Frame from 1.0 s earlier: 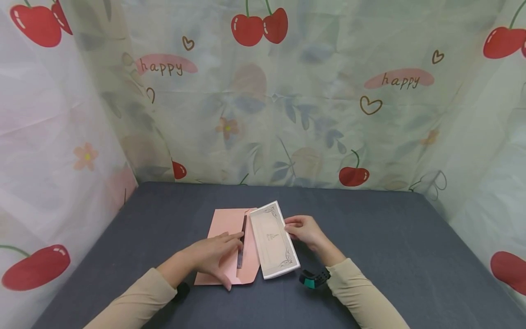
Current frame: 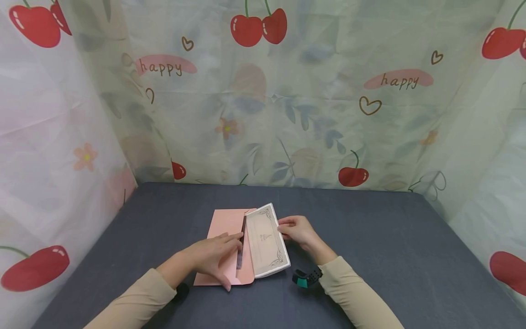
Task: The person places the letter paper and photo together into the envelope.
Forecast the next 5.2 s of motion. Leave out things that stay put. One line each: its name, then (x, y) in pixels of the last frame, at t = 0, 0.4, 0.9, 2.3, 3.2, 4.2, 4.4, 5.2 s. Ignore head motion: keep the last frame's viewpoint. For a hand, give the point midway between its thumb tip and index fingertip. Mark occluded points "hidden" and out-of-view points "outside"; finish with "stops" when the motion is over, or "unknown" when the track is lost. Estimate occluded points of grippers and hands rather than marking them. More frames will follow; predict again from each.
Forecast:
folded cream letter paper with ornate border and photo: (267, 240) (265, 239) (262, 240) (256, 241) (252, 242) stops
right hand: (277, 224) (275, 224) (273, 224) (268, 224) (264, 229) (262, 228) (261, 228) (257, 228)

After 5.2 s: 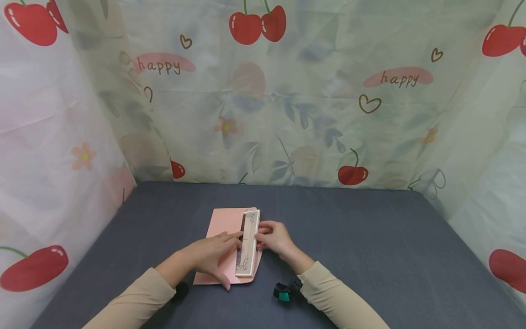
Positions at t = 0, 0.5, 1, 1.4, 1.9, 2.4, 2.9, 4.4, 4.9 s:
right hand: (257, 227) (255, 227) (254, 228) (253, 229) (251, 229) (249, 229) (248, 230) stops

